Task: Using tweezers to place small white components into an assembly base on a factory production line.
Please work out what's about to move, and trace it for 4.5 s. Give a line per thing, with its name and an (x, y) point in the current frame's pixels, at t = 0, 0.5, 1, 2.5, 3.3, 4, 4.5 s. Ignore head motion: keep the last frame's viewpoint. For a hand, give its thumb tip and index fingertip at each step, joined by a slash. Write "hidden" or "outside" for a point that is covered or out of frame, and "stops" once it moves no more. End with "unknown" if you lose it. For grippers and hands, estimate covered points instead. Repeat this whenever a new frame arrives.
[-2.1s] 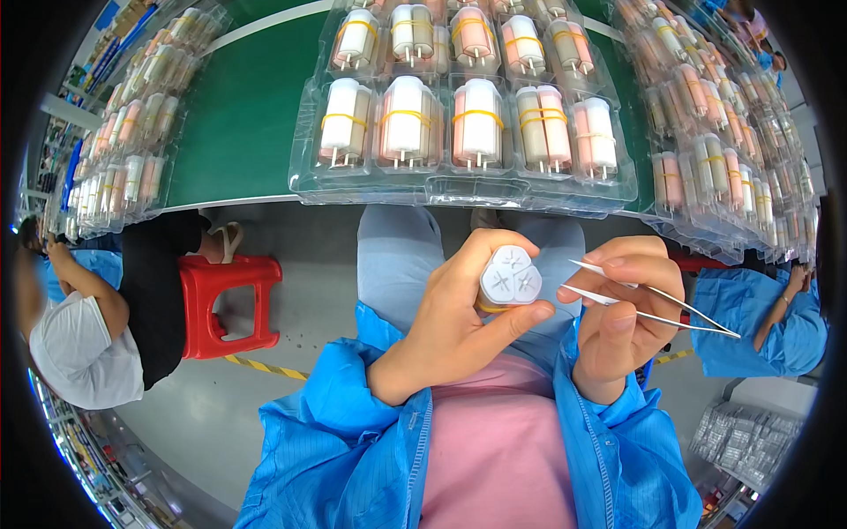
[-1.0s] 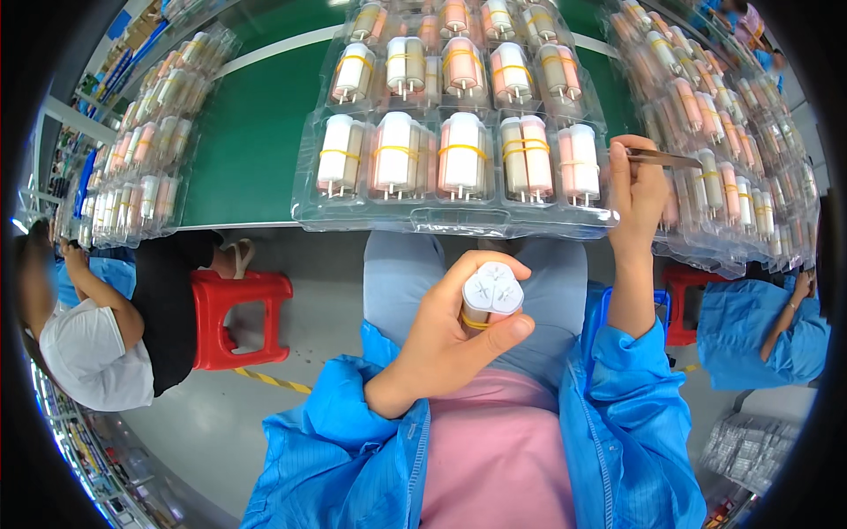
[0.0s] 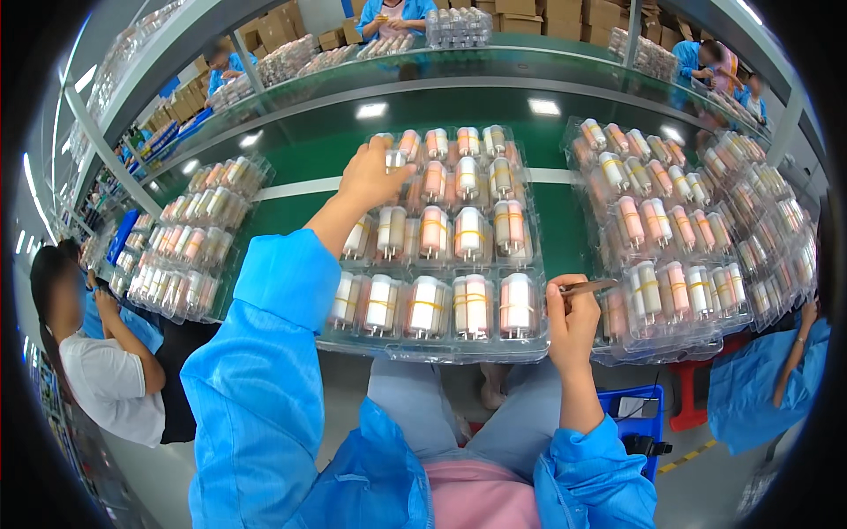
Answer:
metal tweezers with white tips: (586, 287) (589, 289) (597, 314) (504, 418) (501, 417) (509, 423) (511, 429)
rubber-banded three-tube bundle, white and beige: (393, 164) (400, 185) (406, 205) stops
rubber-banded three-tube bundle, pink-sided: (434, 180) (443, 174) (383, 296) (461, 431) stops
left hand: (408, 166)/(385, 144) (449, 181)/(445, 147) (366, 291)/(392, 254) (479, 447)/(465, 422) (476, 445)/(461, 422) (473, 439)/(458, 422) (469, 431)/(457, 416)
right hand: (554, 285)/(552, 288) (553, 288)/(555, 289) (573, 294)/(578, 280) (457, 428)/(461, 411) (455, 425)/(457, 410) (449, 428)/(453, 417) (446, 427)/(449, 419)

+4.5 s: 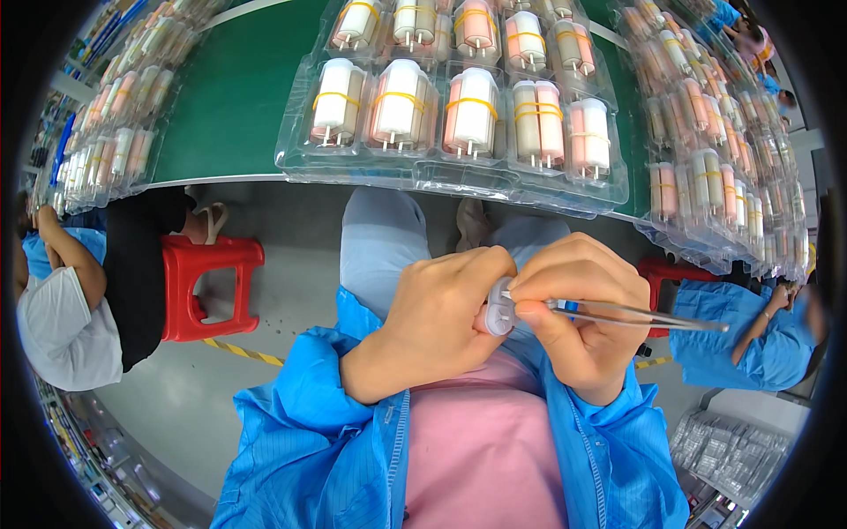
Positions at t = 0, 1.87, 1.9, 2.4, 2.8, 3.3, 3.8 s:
metal tweezers with white tips: (619, 315) (622, 301) (618, 307) (601, 304) (599, 304) (597, 311) (593, 326)
rubber-banded three-tube bundle, pink-sided: (498, 308) (496, 291) (495, 291) (494, 289) (493, 290) (491, 293) (486, 292)
left hand: (512, 308)/(501, 286) (525, 306)/(509, 262) (524, 304)/(509, 261) (521, 294)/(506, 263) (520, 293)/(505, 266) (520, 294)/(504, 270) (503, 295)/(494, 273)
right hand: (513, 307)/(522, 294) (558, 307)/(558, 275) (552, 314)/(553, 283) (519, 305)/(529, 283) (516, 305)/(525, 283) (509, 316)/(523, 298) (492, 315)/(507, 302)

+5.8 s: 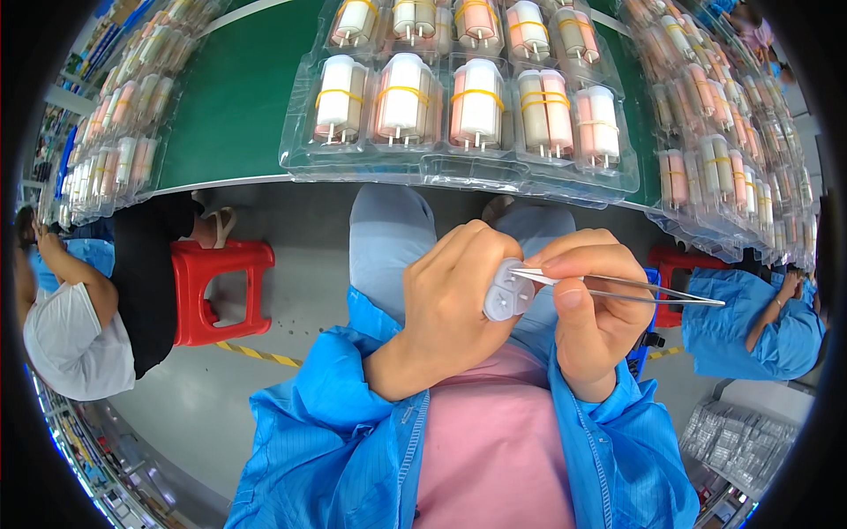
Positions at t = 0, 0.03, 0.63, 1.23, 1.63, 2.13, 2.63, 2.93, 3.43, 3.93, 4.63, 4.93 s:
metal tweezers with white tips: (617, 287) (617, 287) (617, 289) (614, 303) (637, 288) (629, 288) (631, 282) (624, 294) stops
rubber-banded three-tube bundle, pink-sided: (507, 291) (507, 291) (504, 294) (501, 293) (505, 293) (497, 289) (511, 270) (511, 275) stops
left hand: (528, 276)/(513, 262) (527, 276)/(513, 262) (522, 281)/(511, 263) (513, 281)/(507, 263) (526, 283)/(511, 265) (538, 294)/(516, 270) (542, 291)/(513, 232) (534, 296)/(529, 244) (522, 298)/(532, 251) (522, 297)/(529, 253) stops
right hand: (546, 288)/(550, 264) (545, 288)/(550, 264) (539, 290)/(547, 273) (519, 297)/(533, 281) (549, 293)/(559, 267) (553, 295)/(558, 270) (564, 288)/(569, 258) (545, 294)/(552, 270) (536, 293)/(545, 272) (535, 292)/(546, 274) (534, 289)/(543, 271) (539, 291)/(551, 276)

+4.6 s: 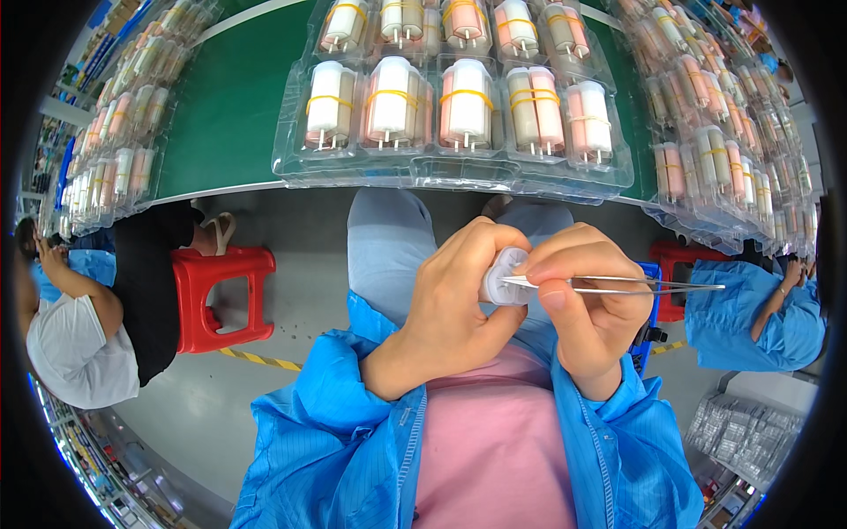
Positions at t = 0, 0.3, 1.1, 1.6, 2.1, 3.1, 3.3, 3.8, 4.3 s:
metal tweezers with white tips: (613, 284) (616, 288) (613, 288) (613, 304) (633, 287) (619, 281) (620, 283) (617, 290) (654, 272)
right hand: (529, 288)/(537, 270) (534, 290)/(545, 274) (527, 294)/(536, 278) (509, 301)/(523, 286) (561, 288)/(566, 260) (536, 281)/(544, 263) (535, 284)/(546, 266) (522, 285)/(531, 271) (580, 278)/(586, 251)

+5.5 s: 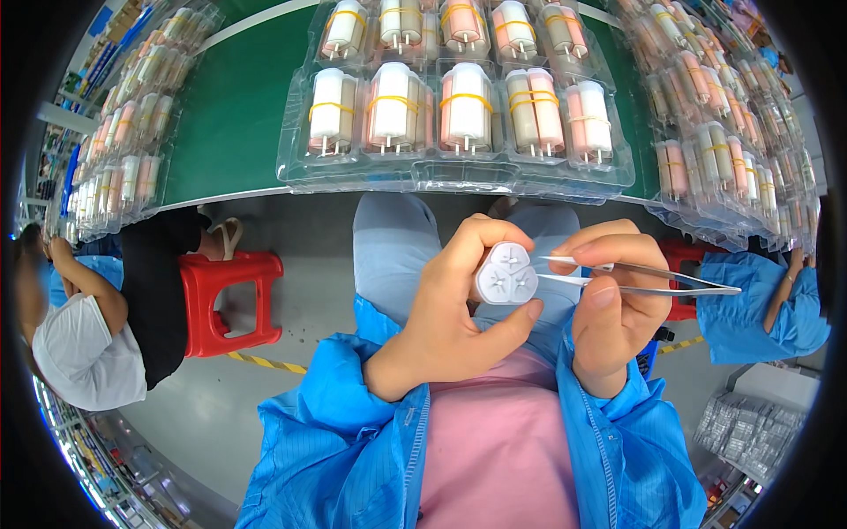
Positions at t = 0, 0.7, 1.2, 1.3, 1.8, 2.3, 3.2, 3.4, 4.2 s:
metal tweezers with white tips: (639, 279) (645, 287) (642, 288) (641, 288) (622, 351) (618, 331) (610, 305) (610, 304) (610, 295)
left hand: (529, 304)/(527, 248) (533, 291)/(516, 240) (537, 296)/(514, 252) (536, 295)/(513, 254) (534, 292)/(504, 255) (525, 292)/(513, 248) (526, 300)/(527, 259) (526, 297)/(526, 258) (521, 289)/(521, 253)
right hand: (583, 291)/(582, 252) (603, 298)/(591, 252) (597, 303)/(589, 254) (601, 304)/(591, 255) (575, 386)/(584, 312) (546, 362)/(554, 305) (519, 311)/(532, 285) (522, 307)/(533, 284) (522, 292)/(530, 279)

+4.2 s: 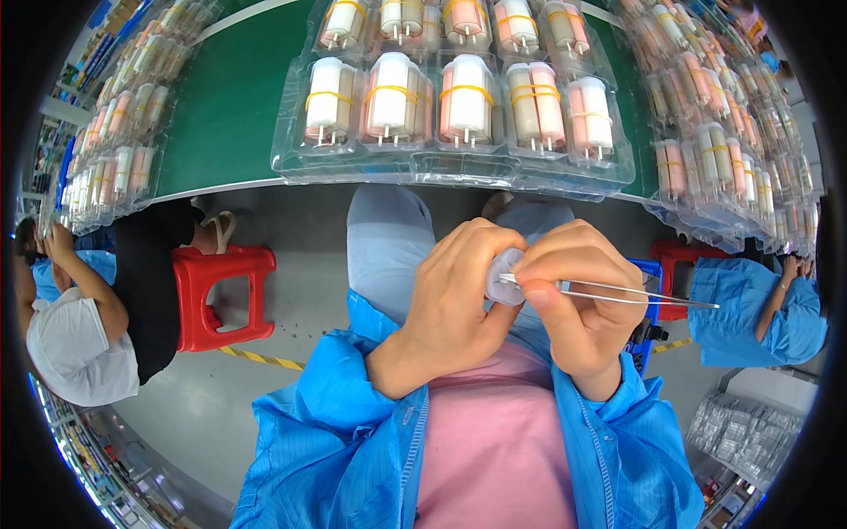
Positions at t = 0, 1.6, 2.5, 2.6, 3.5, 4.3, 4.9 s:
metal tweezers with white tips: (609, 292) (633, 285) (631, 283) (632, 281) (666, 142) stops
rubber-banded three-tube bundle, pink-sided: (504, 278) (503, 288) (495, 279) (495, 279) outside hidden hidden
rubber-banded three-tube bundle, white-sided: (516, 24) (516, 24) (516, 24) (516, 24) (516, 24) outside outside
left hand: (518, 286)/(519, 249) (537, 299)/(532, 261) (545, 317)/(534, 259) (544, 316)/(534, 259) (439, 1)/outside outside outside
right hand: (520, 289)/(528, 275) (568, 295)/(568, 262) (574, 289)/(570, 258) (575, 289)/(571, 258) (639, 117)/(635, 105) (624, 116)/(623, 110) (630, 114)/(627, 106)

